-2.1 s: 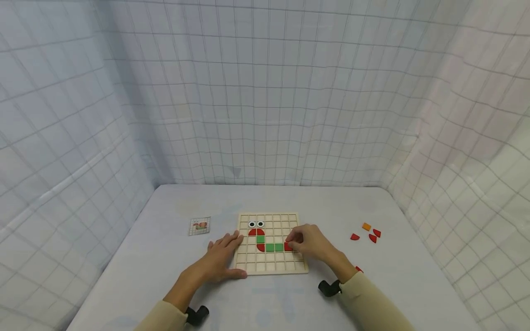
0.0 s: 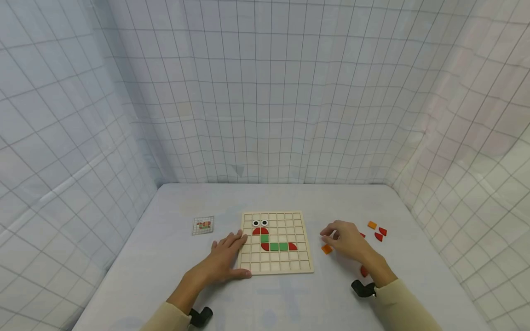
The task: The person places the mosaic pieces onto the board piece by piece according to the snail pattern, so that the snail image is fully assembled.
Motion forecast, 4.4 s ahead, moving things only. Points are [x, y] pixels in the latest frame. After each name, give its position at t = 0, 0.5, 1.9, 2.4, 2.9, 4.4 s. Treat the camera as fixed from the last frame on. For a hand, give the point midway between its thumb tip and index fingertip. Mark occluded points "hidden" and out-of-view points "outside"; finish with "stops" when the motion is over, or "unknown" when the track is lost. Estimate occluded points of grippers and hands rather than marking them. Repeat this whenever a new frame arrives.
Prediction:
red quarter-circle tile: [363, 235] [363, 235] hidden [323, 222] [301, 222] [275, 230]
right hand: [314, 239] [342, 237] [332, 231] [311, 225] [291, 223] [264, 228]

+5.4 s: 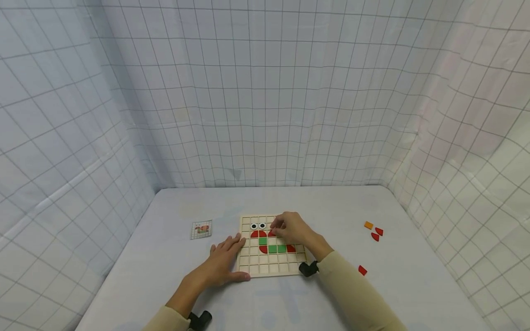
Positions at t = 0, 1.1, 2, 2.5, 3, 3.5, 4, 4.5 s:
red quarter-circle tile: [363, 270] [363, 270] [361, 269] [359, 267] [354, 262] [347, 262] [347, 261] [339, 259]
right hand: [263, 231] [314, 244] [348, 272] [346, 271] [341, 265] [333, 256] [337, 263] [330, 263]

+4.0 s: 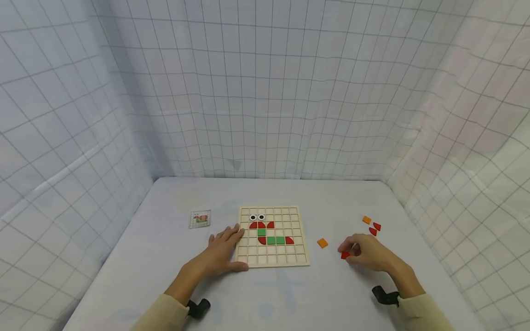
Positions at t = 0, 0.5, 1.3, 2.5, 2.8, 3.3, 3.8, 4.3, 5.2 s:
red quarter-circle tile: [344, 255] [337, 253] [303, 236] [270, 232] stops
right hand: [334, 257] [328, 256] [294, 239] [262, 236] [262, 235] [262, 233] [269, 231] [291, 229] [314, 244]

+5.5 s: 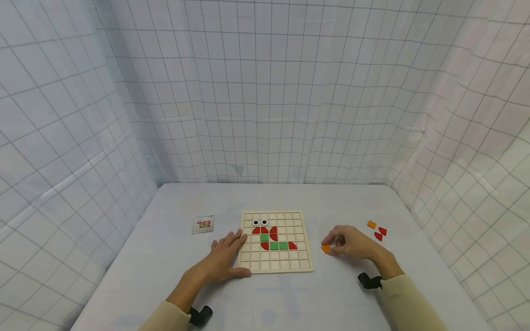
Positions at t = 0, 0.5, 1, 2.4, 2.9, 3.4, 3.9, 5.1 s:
orange square tile: [326, 248] [324, 247] [314, 239] [282, 230] stops
right hand: [317, 249] [315, 248] [305, 240] [275, 231] [273, 231] [275, 230] [289, 227] [350, 221]

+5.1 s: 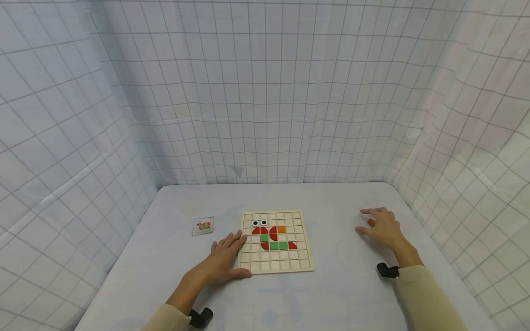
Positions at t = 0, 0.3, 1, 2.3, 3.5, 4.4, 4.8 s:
orange square tile: [372, 222] [372, 222] [370, 222] [358, 223] [331, 224] [306, 230] [295, 235]
right hand: [349, 220] [356, 222] [361, 224] [347, 223] [320, 225] [296, 230] [285, 237]

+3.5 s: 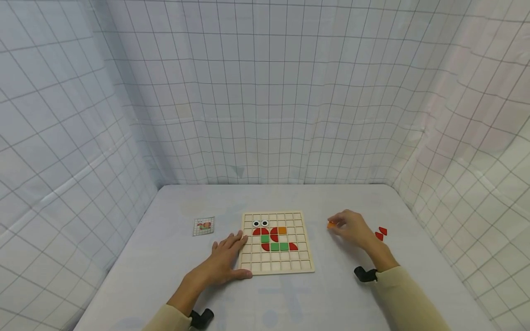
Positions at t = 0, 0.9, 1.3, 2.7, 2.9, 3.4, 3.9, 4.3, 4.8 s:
orange square tile: [331, 225] [306, 231] [295, 235] [283, 237] stops
right hand: [321, 226] [296, 231] [286, 238] [274, 239] [274, 239] [281, 238] [301, 235] [328, 232] [358, 233]

